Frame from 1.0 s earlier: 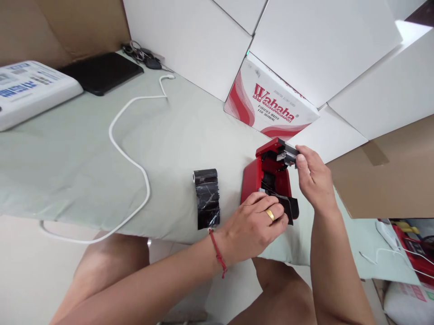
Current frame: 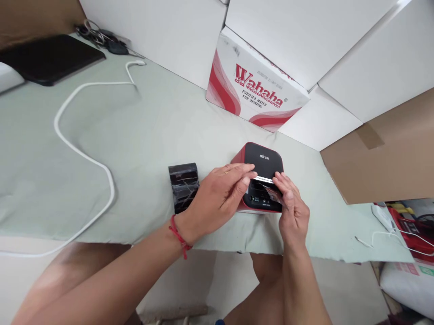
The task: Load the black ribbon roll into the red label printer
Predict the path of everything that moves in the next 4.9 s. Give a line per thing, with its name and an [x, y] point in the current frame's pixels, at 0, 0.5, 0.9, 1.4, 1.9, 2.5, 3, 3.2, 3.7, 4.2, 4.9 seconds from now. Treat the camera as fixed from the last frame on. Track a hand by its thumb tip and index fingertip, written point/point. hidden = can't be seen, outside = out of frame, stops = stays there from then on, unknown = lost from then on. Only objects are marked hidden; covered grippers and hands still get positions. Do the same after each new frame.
red label printer: [260, 177] [259, 178] [258, 178] [254, 173] [254, 173] [254, 173] [254, 173] [254, 173] [254, 173] [254, 173] [250, 174]
black ribbon roll: [270, 192] [266, 200] [266, 200] [265, 190] [265, 180] [300, 207] [279, 235] stops
black ribbon roll: [184, 181] [184, 181] [184, 181] [184, 181] [190, 212] [200, 185] [239, 214] [251, 231] [268, 172] [264, 180] [270, 196]
left hand: [248, 179]/[259, 172] [243, 182]/[244, 144] [240, 183]/[241, 146] [232, 169]/[235, 161] [200, 178]/[197, 173] [187, 176]/[196, 172] [241, 232]/[262, 174] [258, 243]/[272, 184] [222, 171]/[233, 173] [260, 208]/[265, 196] [266, 220]/[274, 224]
right hand: [287, 193]/[272, 180] [283, 226]/[264, 211] [282, 219]/[264, 212] [279, 177]/[270, 181] [262, 177]/[254, 171] [302, 209]/[298, 201] [278, 231]/[264, 221] [250, 237]/[238, 213] [266, 174]/[265, 163] [258, 173]/[252, 164] [292, 168]/[280, 158]

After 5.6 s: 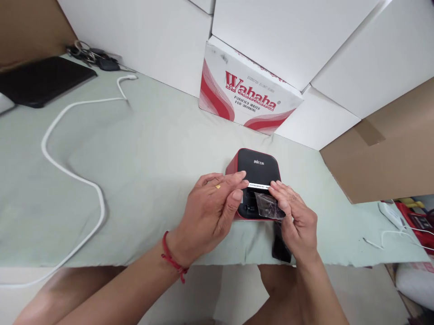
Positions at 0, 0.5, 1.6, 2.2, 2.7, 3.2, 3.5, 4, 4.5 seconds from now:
red label printer: [255, 181] [260, 186] [257, 191] [252, 190] [252, 190] [253, 187] [251, 185] [250, 188] [251, 183]
black ribbon roll: [267, 206] [267, 206] [267, 206] [267, 206] [256, 221] [260, 212] [256, 211] [255, 216] [253, 186]
left hand: [238, 188]/[251, 178] [244, 189]/[236, 162] [243, 189]/[240, 173] [228, 175]/[221, 172] [216, 184]/[222, 174] [239, 193]/[239, 148] [236, 205]/[237, 149] [235, 204]/[232, 155] [234, 203]/[228, 152]
right hand: [279, 202]/[266, 189] [292, 192]/[282, 175] [278, 194]/[274, 171] [281, 199]/[289, 171] [272, 245]/[260, 220] [283, 212]/[266, 203] [280, 211]/[263, 211] [272, 210]/[262, 213] [269, 195]/[261, 201]

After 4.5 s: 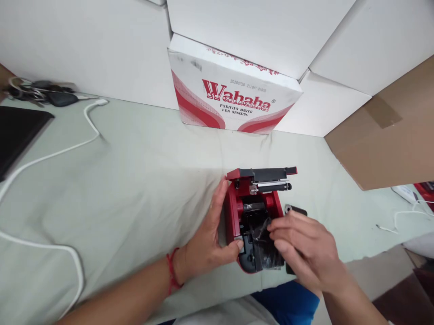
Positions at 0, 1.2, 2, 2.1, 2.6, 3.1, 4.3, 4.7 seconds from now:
black ribbon roll: [296, 213] [296, 213] [262, 206] [255, 203] [259, 216] [270, 260] [267, 248] [256, 215]
black ribbon roll: [259, 221] [311, 211] [312, 223] stops
left hand: [242, 242]/[225, 183] [241, 235]/[233, 196] [230, 220]/[230, 195] [236, 243]/[235, 205] [252, 269]/[266, 256] [238, 280]/[247, 241] [243, 241]/[230, 181] [242, 236]/[227, 179]
right hand: [278, 238]/[271, 244] [310, 205]/[303, 195] [269, 209]/[254, 197] [263, 205]/[250, 195] [296, 192]/[280, 185] [320, 220]/[275, 197] [293, 274]/[274, 254] [294, 224]/[280, 232]

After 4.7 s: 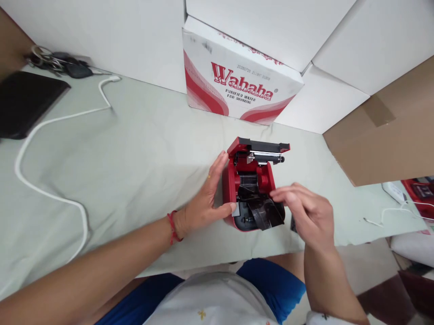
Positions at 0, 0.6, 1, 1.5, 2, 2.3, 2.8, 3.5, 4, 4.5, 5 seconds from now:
black ribbon roll: [251, 187] [252, 189] [251, 180] [291, 216] [273, 248] stops
black ribbon roll: [294, 224] [294, 224] [294, 224] [294, 224] [303, 202] [308, 210] [255, 199] [249, 185] [246, 202] [254, 202] [264, 205]
left hand: [237, 205]/[228, 153] [237, 203]/[231, 156] [238, 203]/[232, 155] [239, 202]/[234, 155] [238, 200]/[237, 160] [238, 201]/[233, 155] [239, 201]/[235, 157] [238, 201]/[235, 156] [239, 219]/[246, 184] [244, 233]/[260, 228] [236, 225]/[248, 189]
right hand: [285, 194]/[271, 203] [252, 178]/[247, 174] [254, 182]/[252, 173] [290, 208]/[292, 203] [304, 196]/[302, 185] [309, 206]/[302, 194] [266, 190]/[249, 177] [257, 180]/[243, 167] [271, 236]/[254, 223] [301, 145]/[289, 136] [296, 196]/[270, 185]

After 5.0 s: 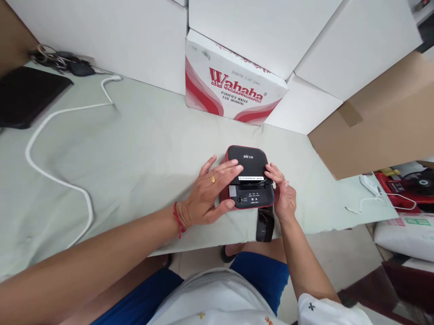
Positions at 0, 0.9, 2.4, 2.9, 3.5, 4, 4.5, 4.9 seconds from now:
black ribbon roll: [265, 224] [265, 224] [265, 224] [265, 224] [265, 224] [265, 224] [264, 211] [301, 215]
black ribbon roll: [256, 183] [253, 193] [294, 180] [283, 202] stops
left hand: [233, 203]/[243, 169] [236, 187]/[213, 142] [211, 155]/[210, 156] [197, 160]/[195, 157] [205, 178]/[200, 174] [214, 184]/[221, 185] [214, 152]/[216, 152] [218, 160]/[220, 163]
right hand: [284, 181]/[262, 174] [268, 219]/[255, 207] [296, 180]/[293, 177] [285, 201]/[279, 196] [181, 252]/[181, 245] [165, 254]/[173, 250] [266, 191]/[263, 186] [302, 222]/[288, 211]

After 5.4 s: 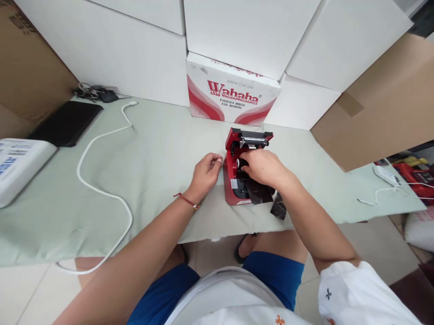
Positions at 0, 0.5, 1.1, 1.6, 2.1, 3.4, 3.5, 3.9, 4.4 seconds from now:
black ribbon roll: [247, 170] [253, 177] [253, 177] [253, 177] [257, 186] [249, 168] [272, 162] [271, 192] [268, 198]
black ribbon roll: [279, 208] [279, 208] [279, 208] [279, 208] [279, 208] [279, 208] [279, 208] [279, 208] [297, 197]
left hand: [223, 161]/[223, 161] [222, 156]/[222, 141] [230, 183]/[243, 175] [236, 181]/[240, 175] [236, 182]/[227, 142] [222, 157]/[227, 150] unknown
right hand: [245, 166]/[241, 166] [282, 135]/[280, 122] [282, 175]/[263, 171] [277, 182]/[263, 170] [275, 202]/[257, 187] [254, 170]/[249, 166] [272, 168]/[265, 162] [279, 181]/[274, 177] [296, 194]/[287, 188]

